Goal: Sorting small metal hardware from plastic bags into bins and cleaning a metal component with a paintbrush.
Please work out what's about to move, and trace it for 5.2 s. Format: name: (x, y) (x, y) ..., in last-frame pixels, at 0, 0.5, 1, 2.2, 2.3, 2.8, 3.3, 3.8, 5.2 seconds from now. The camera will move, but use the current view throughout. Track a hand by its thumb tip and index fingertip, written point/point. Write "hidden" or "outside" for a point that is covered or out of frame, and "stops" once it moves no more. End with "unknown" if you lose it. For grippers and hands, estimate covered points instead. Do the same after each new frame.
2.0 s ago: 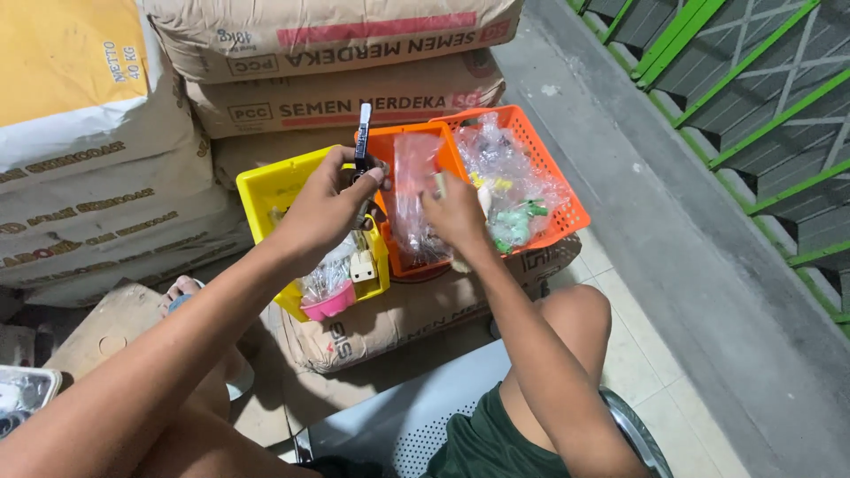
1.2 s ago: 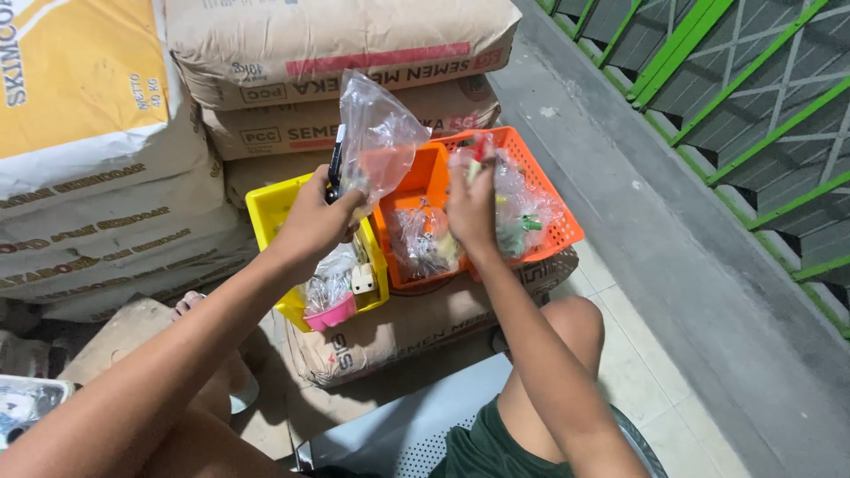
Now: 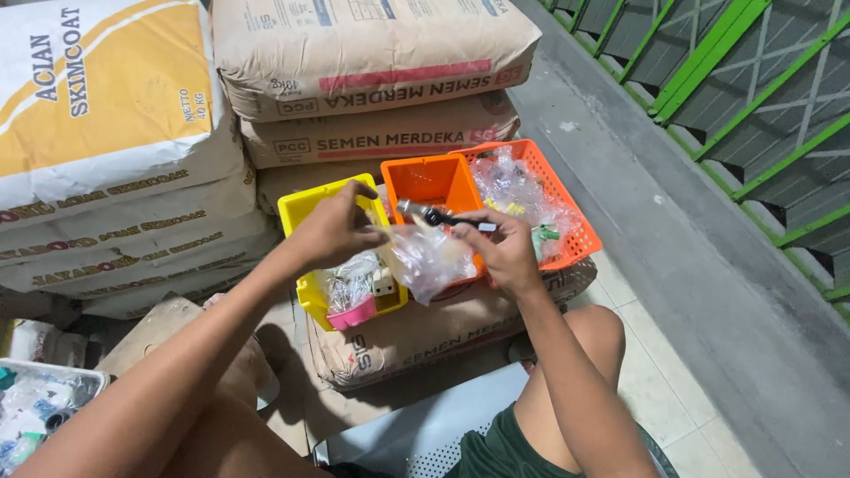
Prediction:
metal tap with black lever handle: (438, 216) (482, 220) (439, 235) (453, 238) (453, 237) (448, 239) (455, 235) (446, 221) (466, 227)
clear plastic bag: (428, 259) (390, 195) (402, 175) (422, 235) (418, 226) (379, 187) (380, 182) (398, 202) (444, 237)
left hand: (384, 242)/(374, 201) (378, 212)/(359, 187) (417, 244)/(381, 181) (424, 243)/(417, 225) (409, 238)/(410, 227) (363, 192)/(353, 190) (409, 231)/(409, 213) (421, 230)/(417, 221) (447, 218)/(451, 221)
right hand: (455, 225)/(456, 215) (493, 180)/(481, 192) (417, 244)/(417, 239) (426, 241)/(424, 242) (426, 238)/(427, 231) (451, 230)/(428, 211) (461, 213)/(437, 212) (450, 227)/(443, 210) (446, 227)/(467, 200)

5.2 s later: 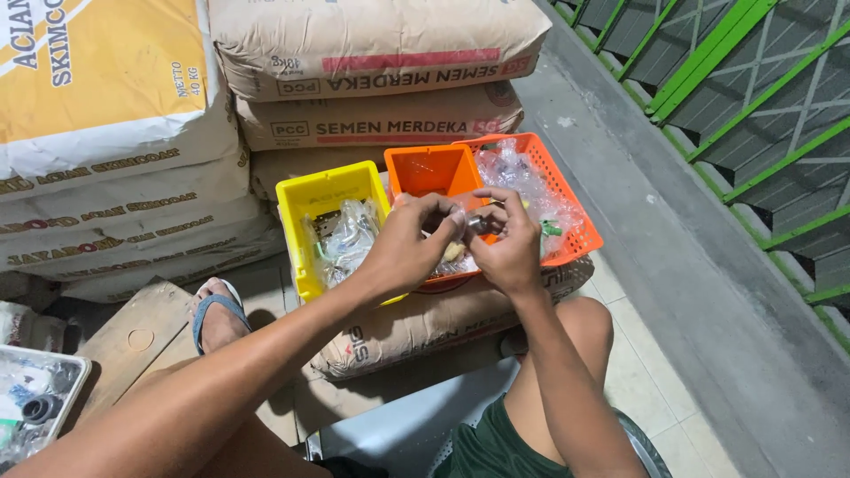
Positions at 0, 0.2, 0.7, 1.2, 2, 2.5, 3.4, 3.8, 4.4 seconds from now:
metal tap with black lever handle: (475, 223) (473, 214) (442, 242) (438, 257) (449, 261) (432, 271) (436, 251) (436, 242) hidden
clear plastic bag: (453, 232) (447, 225) (446, 253) (432, 270) (443, 265) (437, 271) (443, 251) (430, 261) (456, 236)
left hand: (459, 214)/(461, 217) (437, 193)/(440, 197) (427, 214)/(426, 218) (456, 227)/(459, 224) (453, 225)/(448, 193) (452, 241)/(445, 236) (443, 253)/(437, 246) (450, 243)/(441, 238) (436, 252)/(450, 220)
right hand: (454, 223)/(478, 195) (473, 229)/(491, 192) (452, 238)/(448, 228) (454, 230)/(454, 224) (462, 240)/(465, 220) (468, 231)/(465, 222) (453, 233)/(446, 233) (458, 231)/(451, 228) (452, 236)/(457, 207)

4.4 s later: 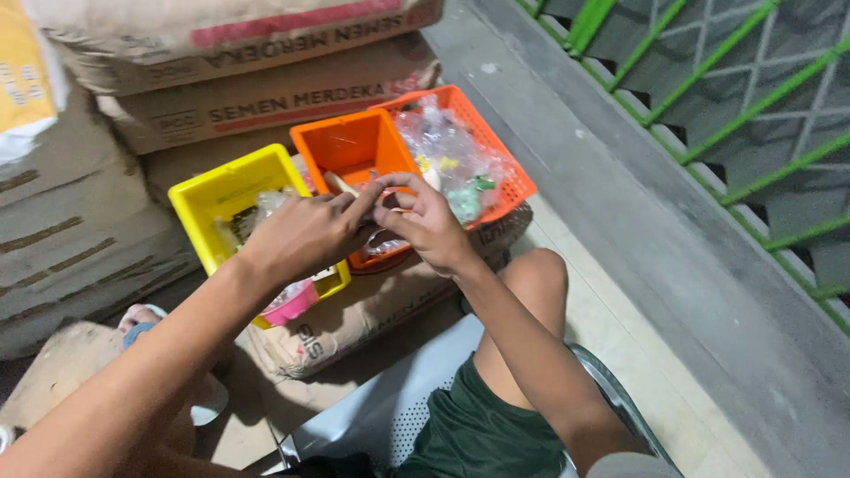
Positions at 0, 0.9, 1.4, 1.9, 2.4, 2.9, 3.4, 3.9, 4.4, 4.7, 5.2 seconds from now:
metal tap with black lever handle: hidden hidden hidden hidden (281, 218) (262, 209) (359, 177) (382, 165) (379, 179) (369, 190) (368, 167)
clear plastic bag: hidden (278, 222) (278, 222) (283, 221) (281, 218) (268, 212) (359, 187) (383, 176) (376, 180) (359, 188) (361, 175)
left hand: (361, 233)/(369, 196) (265, 255)/(281, 218) (286, 272)/(269, 204) (289, 241)/(267, 208) (278, 227)/(278, 231) (261, 196)/(250, 202) (331, 193)/(336, 182) (281, 254)/(277, 218) (295, 146)/(291, 142) (340, 171)/(345, 166) (335, 159)/(343, 151)
right hand: (373, 214)/(374, 181) (460, 188)/(464, 181) (480, 158)/(475, 151) (479, 150)/(470, 147) (478, 149)/(467, 145) (426, 176)/(416, 175) (373, 208)/(368, 175) (406, 188)/(401, 164) (406, 191)/(395, 161) (390, 187)/(389, 158) (392, 161)/(382, 164)

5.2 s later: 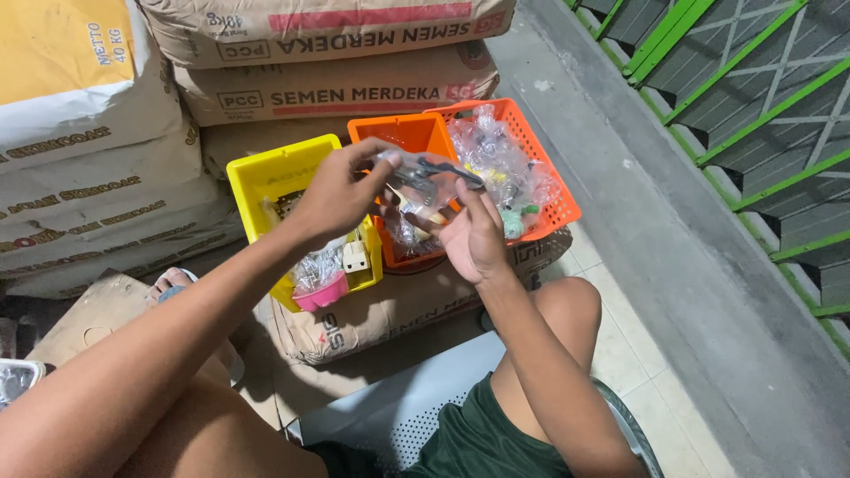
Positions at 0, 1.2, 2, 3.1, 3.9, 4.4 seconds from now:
metal tap with black lever handle: (428, 173) (437, 209) (443, 200) (432, 226) (424, 204) (441, 184)
clear plastic bag: (420, 179) (434, 212) (433, 198) (413, 214) (411, 192) (440, 175)
left hand: (397, 160)/(405, 153) (392, 192)/(402, 194) (400, 165)/(399, 164) (379, 182)/(382, 185) (381, 146)/(386, 152) (384, 146)/(387, 127)
right hand: (454, 170)/(442, 171) (443, 227)/(438, 187) (443, 216)/(442, 185) (436, 244)/(430, 208) (445, 228)/(438, 194) (480, 193)/(446, 186)

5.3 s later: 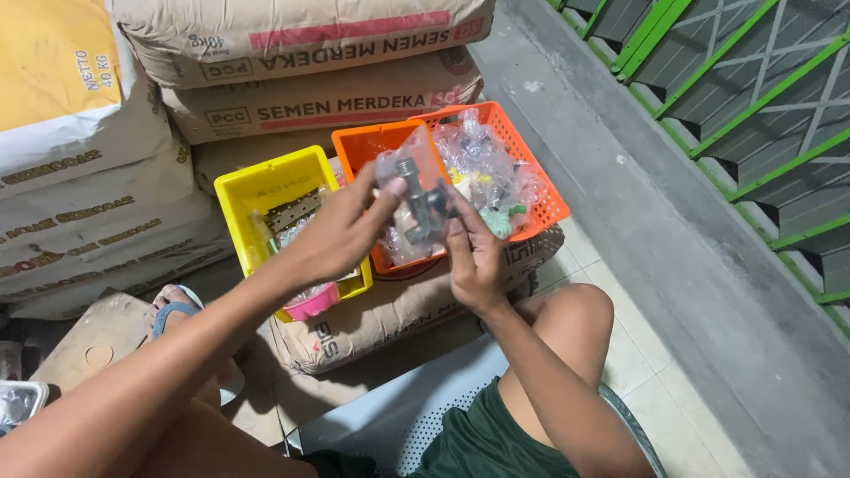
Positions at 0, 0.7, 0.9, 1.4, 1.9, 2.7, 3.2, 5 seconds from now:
paintbrush with red-tipped cream handle: (398, 220) (398, 220) (398, 220) (398, 220) (398, 220) (371, 204) (361, 208) (352, 200)
metal tap with black lever handle: (421, 202) (439, 206) (441, 209) (432, 192) (469, 190) (431, 204) (410, 212) (434, 242)
clear plastic bag: (413, 190) (428, 203) (428, 206) (395, 179) (340, 158) (361, 156) (370, 161) (358, 205)
left hand: (399, 191)/(401, 189) (411, 245)/(413, 225) (395, 242)/(409, 222) (374, 198)/(373, 173) (278, 131)/(291, 142) (326, 143)/(315, 142) (333, 145)/(320, 145) unknown
right hand: (455, 224)/(444, 186) (450, 225)/(444, 191) (457, 214)/(447, 190) (475, 179)/(463, 187) (516, 162)/(489, 166) (400, 231)/(402, 213) (396, 220)/(412, 227) (413, 188)/(421, 189)

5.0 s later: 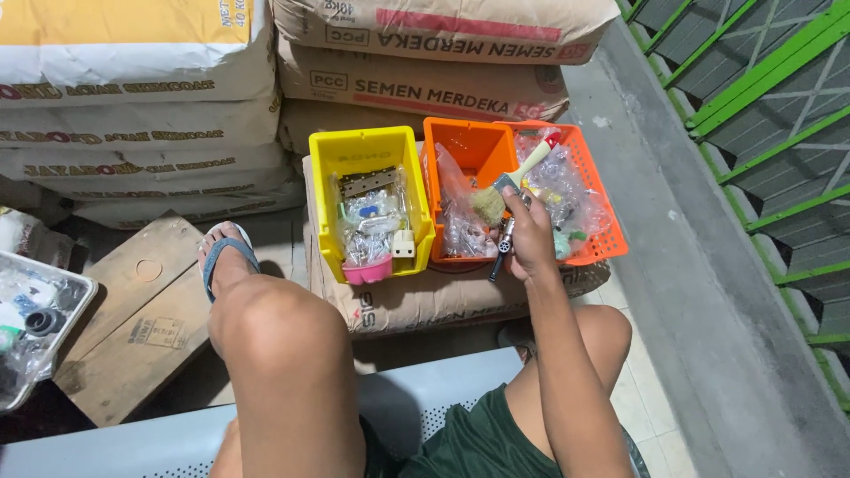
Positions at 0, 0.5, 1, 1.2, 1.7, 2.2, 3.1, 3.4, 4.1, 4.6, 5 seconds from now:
paintbrush with red-tipped cream handle: (511, 181) (483, 184) (452, 176) (438, 163) (462, 173) (462, 169) (479, 215) (471, 192) (482, 190) stops
metal tap with black lever handle: (505, 244) (499, 244) (472, 233) (465, 224) (503, 204) (488, 228) (500, 228) (489, 239) (493, 236) (495, 236) (498, 243)
right hand: (502, 188)/(503, 192) (477, 206)/(473, 205) (444, 213)/(451, 213) (456, 203)/(455, 197) (505, 186)/(491, 179) (507, 195)/(480, 183) (518, 194)/(483, 199) (507, 196)/(473, 201) (513, 199)/(477, 202) (519, 200)/(476, 198) (528, 198)/(483, 202)

